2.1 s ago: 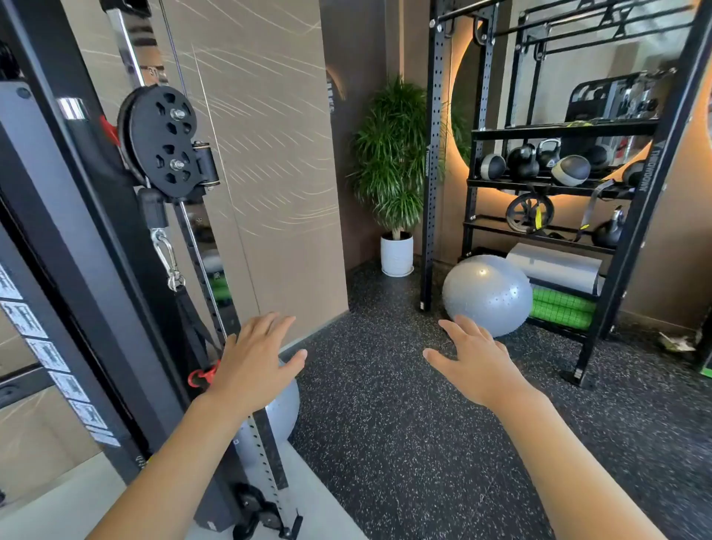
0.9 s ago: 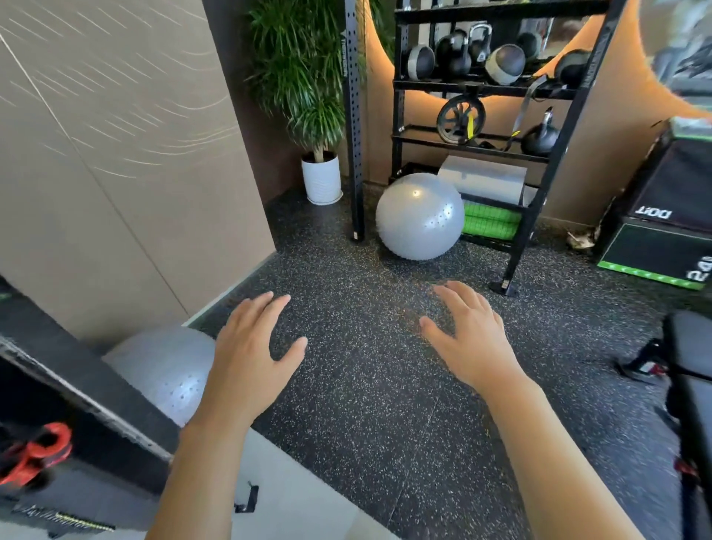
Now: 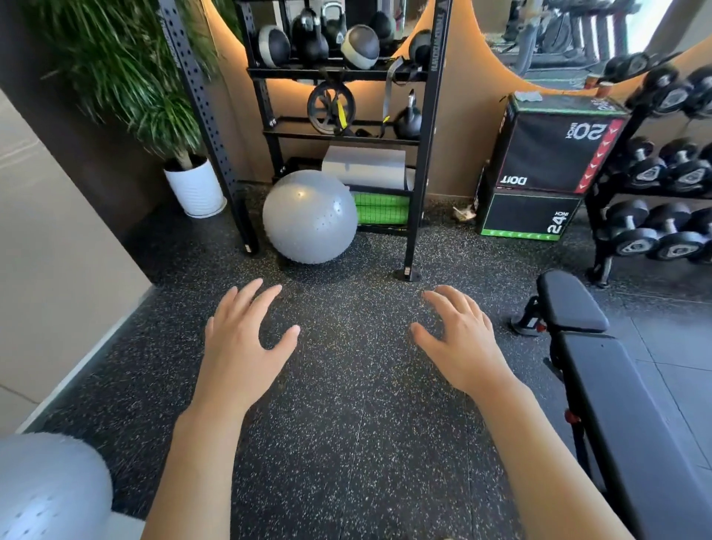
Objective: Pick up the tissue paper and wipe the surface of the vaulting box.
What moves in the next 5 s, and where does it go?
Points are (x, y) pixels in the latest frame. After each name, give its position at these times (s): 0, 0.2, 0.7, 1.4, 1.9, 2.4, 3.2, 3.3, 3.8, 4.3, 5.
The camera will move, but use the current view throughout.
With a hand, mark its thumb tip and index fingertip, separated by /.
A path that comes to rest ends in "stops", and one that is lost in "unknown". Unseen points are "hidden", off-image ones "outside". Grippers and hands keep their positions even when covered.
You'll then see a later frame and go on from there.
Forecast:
left hand: (294, 327)/(279, 286) (362, 277)/(347, 241) (447, 220)/(435, 191) (433, 147)/(430, 129) (453, 132)/(451, 118) (512, 108)/(505, 94) (518, 80)/(517, 69) (516, 76)/(515, 65) (516, 72)/(515, 64) (538, 68)/(536, 61) (544, 75)/(540, 69)
right hand: (413, 321)/(426, 289) (478, 290)/(486, 264) (537, 236)/(541, 222) (494, 165)/(506, 156) (508, 148)/(520, 142) (557, 125)/(571, 117) (551, 95)/(563, 89) (546, 91)/(560, 85) (546, 85)/(557, 80) (565, 80)/(573, 77) (568, 82)/(573, 80)

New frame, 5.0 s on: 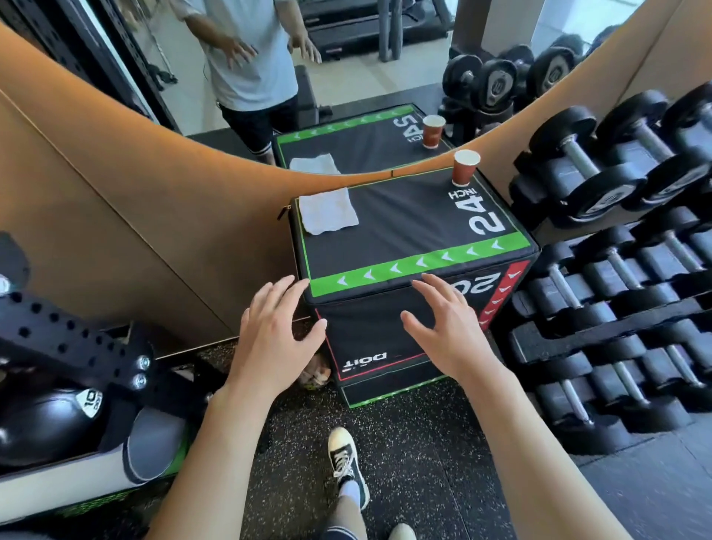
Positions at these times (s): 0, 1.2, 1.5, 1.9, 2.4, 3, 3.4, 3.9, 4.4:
white tissue paper: (328, 210) (328, 210) (326, 210) (356, 237) (372, 249) (383, 263) (383, 265) (378, 276) (341, 278)
left hand: (320, 318)/(305, 278) (312, 249)/(303, 230) (317, 249)/(310, 230) (343, 273)/(345, 254) (349, 280)/(353, 259) (355, 279)/(355, 258) (352, 284)/(352, 259) (352, 287)/(349, 264) (311, 303)/(297, 278)
right hand: (404, 313)/(414, 281) (321, 231)/(325, 214) (326, 235)/(329, 219) (365, 264)/(360, 249) (361, 261)/(357, 234) (369, 264)/(382, 241) (374, 273)/(373, 246) (376, 269)/(384, 265) (330, 268)/(339, 262)

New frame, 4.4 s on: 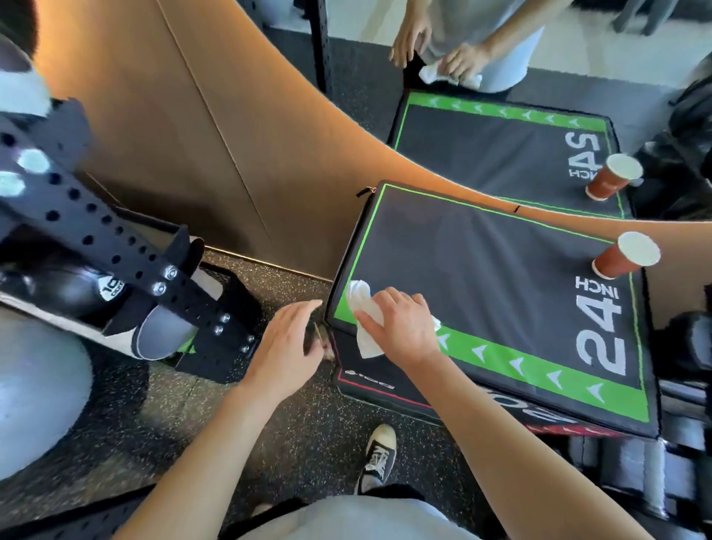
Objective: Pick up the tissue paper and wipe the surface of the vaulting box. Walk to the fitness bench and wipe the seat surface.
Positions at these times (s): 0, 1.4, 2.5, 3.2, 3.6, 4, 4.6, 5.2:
white tissue paper: (370, 318) outside hidden hidden hidden hidden outside outside
left hand: (316, 337)/(317, 299) outside unknown
right hand: (361, 308)/(377, 302) outside unknown

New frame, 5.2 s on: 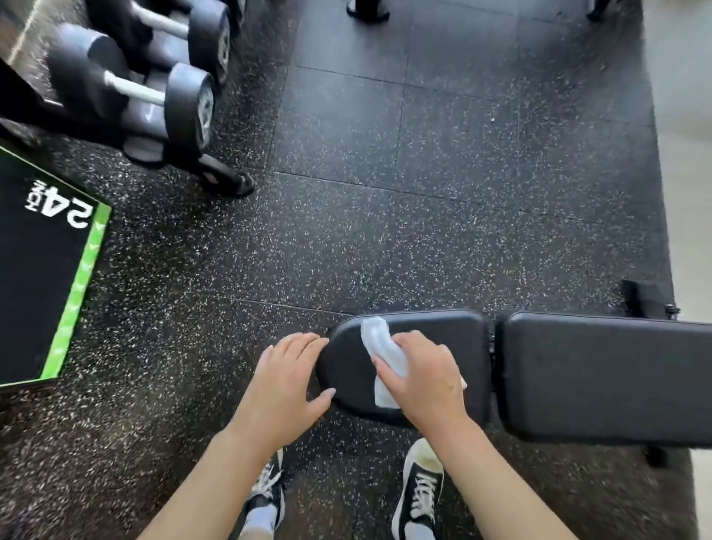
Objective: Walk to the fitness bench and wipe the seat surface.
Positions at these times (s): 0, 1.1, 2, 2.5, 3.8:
white tissue paper: (386, 359) (362, 312) (379, 322) (436, 313) (443, 360)
left hand: (335, 387)/(325, 337) (326, 380)/(319, 348) (354, 323)/(360, 312) (355, 323)/(358, 311) (363, 331)/(363, 310)
right hand: (380, 352)/(394, 356) (359, 304)/(367, 304) (379, 312)/(388, 315) (438, 307)/(445, 313) (444, 355)/(449, 357)

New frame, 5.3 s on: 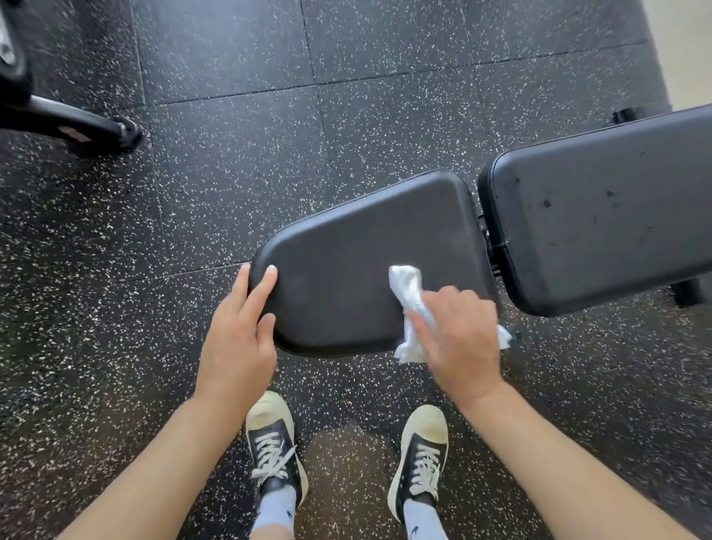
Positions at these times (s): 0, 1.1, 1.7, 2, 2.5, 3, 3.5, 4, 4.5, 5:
white tissue paper: (415, 311) (290, 264) (454, 311) (438, 186) (461, 287) (436, 168) (438, 213) (451, 280) (413, 161) (429, 176)
left hand: (269, 317)/(270, 269) (269, 262)/(274, 253) (395, 215)/(381, 184) stops
right hand: (415, 304)/(427, 303) (284, 248)/(301, 243) (458, 302)/(456, 299) (441, 174)/(450, 180) (468, 278)/(464, 278) (440, 154)/(452, 162) (441, 197)/(452, 209) (457, 270)/(466, 276) (413, 145)/(426, 151) (427, 162)/(441, 168)

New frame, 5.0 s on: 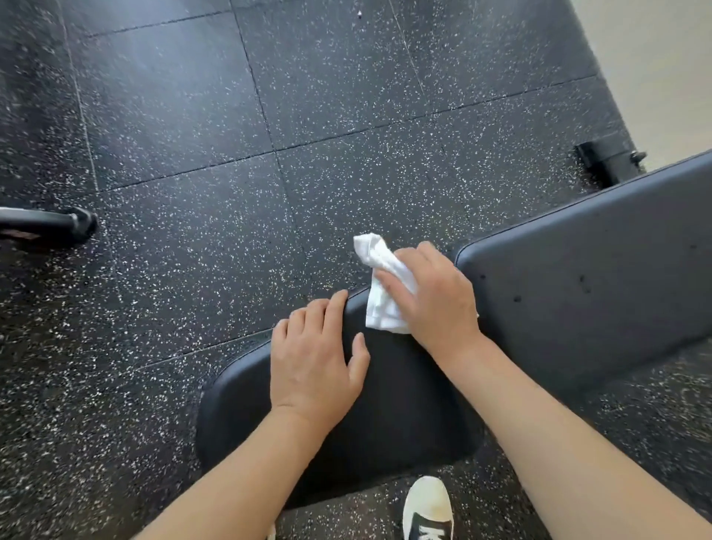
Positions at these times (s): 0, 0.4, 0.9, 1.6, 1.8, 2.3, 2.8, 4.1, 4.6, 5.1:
white tissue paper: (386, 282) (298, 315) (318, 299) (352, 324) (346, 357) (458, 411) (434, 359) (305, 501) (464, 456) (316, 490)
left hand: (355, 336)/(337, 298) (259, 391)/(242, 349) (225, 410)/(211, 368) (269, 382)/(259, 339) (306, 358)/(305, 315) (395, 354)/(410, 308) (389, 375)/(416, 329) (382, 397)/(432, 374) stops
right hand: (382, 269)/(399, 270) (289, 294)/(322, 311) (299, 280)/(336, 285) (354, 312)/(378, 317) (350, 347)/(371, 350) (464, 403)/(473, 408) (438, 352)/(450, 369) (304, 502)/(314, 510) (474, 459)/(468, 470) (320, 495)/(317, 507)

